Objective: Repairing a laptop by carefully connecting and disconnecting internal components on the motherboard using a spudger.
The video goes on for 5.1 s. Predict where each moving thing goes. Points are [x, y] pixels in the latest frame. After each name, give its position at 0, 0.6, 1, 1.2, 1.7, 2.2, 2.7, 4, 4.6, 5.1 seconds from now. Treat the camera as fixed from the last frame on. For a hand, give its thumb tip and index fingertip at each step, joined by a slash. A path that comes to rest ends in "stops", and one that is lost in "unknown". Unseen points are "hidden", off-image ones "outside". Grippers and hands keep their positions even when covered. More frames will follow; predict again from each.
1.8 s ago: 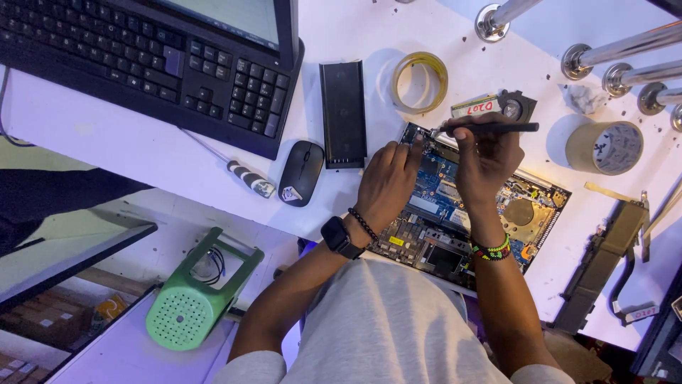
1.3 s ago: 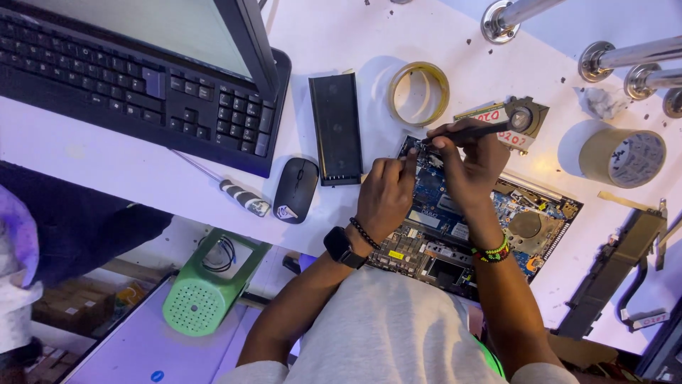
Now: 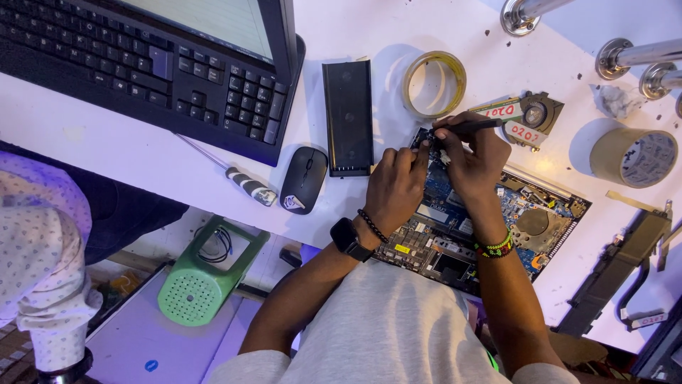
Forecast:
black precision screwdriver: [467, 127] [459, 133] [454, 137] [462, 147] [455, 144] [458, 138] hidden [456, 145] [458, 141] [490, 135]
left hand: [418, 161]/[426, 145] [473, 146]/[476, 127] [454, 135]/[478, 135] [463, 149]/[490, 142] [475, 156]/[492, 142] [471, 149]/[502, 119] [457, 144]/[473, 147] [450, 131]/[483, 138] [454, 133]/[504, 120] [428, 149]/[432, 136]
right hand: [441, 129]/[454, 123] [447, 133]/[443, 134] [441, 137]/[447, 136] [440, 136]/[445, 135] [440, 135]/[454, 137] [448, 139]/[458, 134] [433, 138]/[446, 132] [429, 138]/[446, 124] [428, 136]/[444, 129] [455, 132]/[469, 124]

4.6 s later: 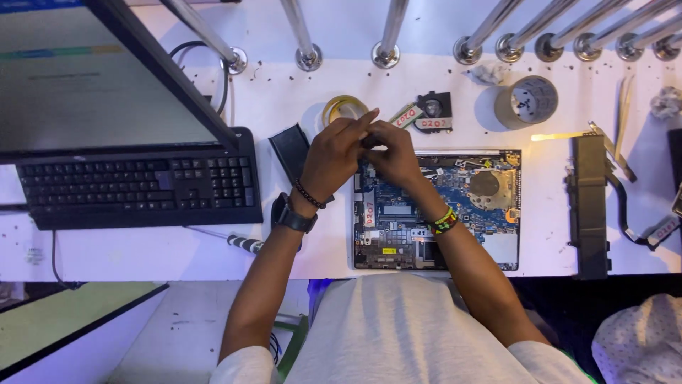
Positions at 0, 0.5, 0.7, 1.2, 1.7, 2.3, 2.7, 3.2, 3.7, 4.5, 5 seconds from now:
black precision screwdriver: [368, 142] [392, 131] [404, 133] [477, 188] [519, 249] [580, 247] [570, 220] [566, 214] [614, 224] [537, 266] [470, 265]
left hand: [356, 137]/[376, 113] [358, 159]/[359, 150] [367, 153]/[371, 146] [433, 183]/[437, 178] [459, 238]/[471, 225] [484, 165]/[484, 156] [477, 135]/[485, 129] [490, 134]/[487, 132] [539, 186]/[544, 188] [462, 231]/[468, 229] [410, 240]/[412, 235]
right hand: [353, 150]/[360, 141] [367, 139]/[376, 130] [379, 139]/[385, 131] [460, 188]/[465, 183] [506, 244]/[508, 237] [566, 238]/[566, 233] [549, 219]/[554, 215] [545, 218]/[548, 213] [607, 227]/[590, 215] [517, 272]/[517, 256] [445, 267]/[452, 256]

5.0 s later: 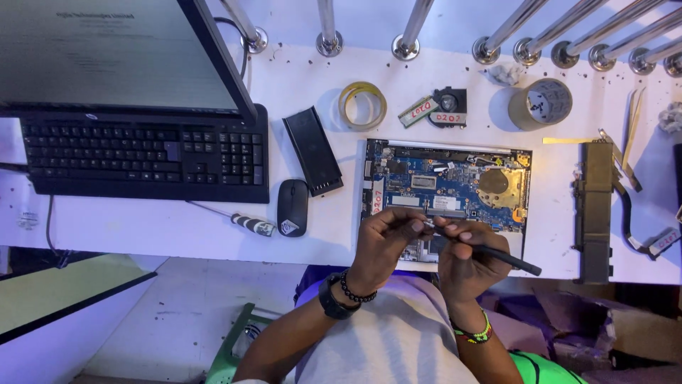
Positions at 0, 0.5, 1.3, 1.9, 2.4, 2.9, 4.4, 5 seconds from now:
black precision screwdriver: [483, 249] [448, 209] [426, 164] [392, 119] [394, 114] [393, 111] [398, 112] [413, 129]
left hand: [423, 222]/[424, 218] [390, 210]/[392, 211] [374, 166]/[380, 153] [373, 168]/[373, 156] [371, 169]/[373, 154] [371, 170]/[373, 154] [359, 145]/[368, 134] [363, 145]/[366, 138]
right hand: [458, 248]/[464, 240] [419, 211]/[432, 206] [399, 169]/[417, 161] [369, 127]/[383, 119] [371, 122]/[387, 115] [371, 119]/[389, 113] [370, 124]/[390, 115] [384, 133]/[407, 130]

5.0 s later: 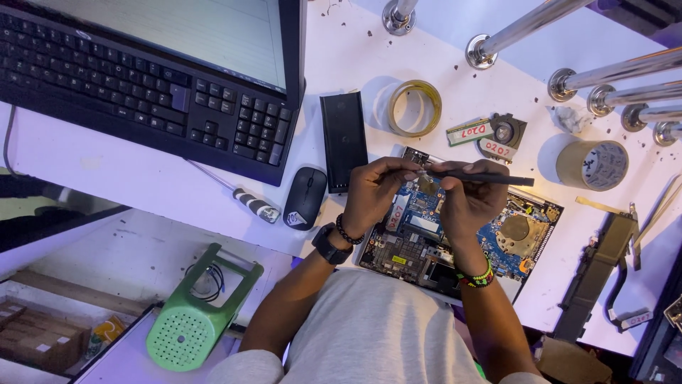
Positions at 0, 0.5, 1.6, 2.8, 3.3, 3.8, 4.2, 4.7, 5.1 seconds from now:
black precision screwdriver: [477, 177] [471, 180] [452, 141] [470, 147] [463, 159] [469, 157] [464, 163] [460, 157] [477, 158]
left hand: [411, 169]/[418, 164] [408, 170]/[413, 168] [406, 182]/[412, 168] [416, 159]/[420, 146] [414, 159]/[420, 151] stops
right hand: [445, 170]/[469, 173] [431, 175]/[459, 175] [421, 144]/[440, 136] [443, 147]/[460, 144] [431, 157]/[452, 154] [437, 153]/[456, 153] [428, 158]/[450, 157] [424, 152]/[446, 153] [445, 155]/[485, 144]

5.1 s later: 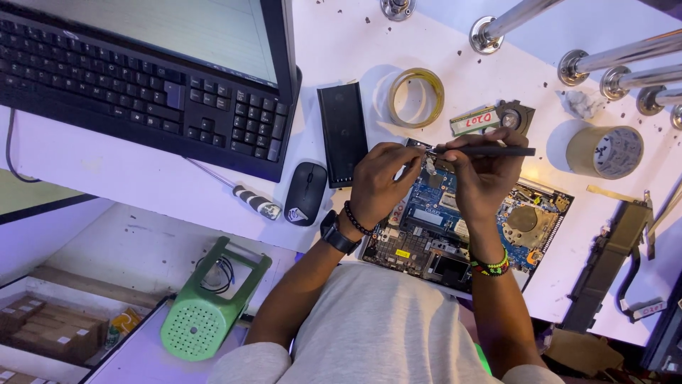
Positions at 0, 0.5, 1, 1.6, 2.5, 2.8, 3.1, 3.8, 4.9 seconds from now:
black precision screwdriver: [482, 150] [476, 153] [475, 147] [467, 144] [454, 138] stops
left hand: [420, 155]/[423, 148] [417, 158]/[421, 155] [417, 157]/[420, 150] [409, 163]/[417, 146] [408, 170]/[413, 162] stops
right hand: [448, 148]/[490, 136] [439, 151]/[472, 143] [437, 146]/[467, 143] [432, 143]/[456, 139] [424, 138]/[448, 133] [419, 140]/[439, 135] [424, 140]/[445, 135] stops

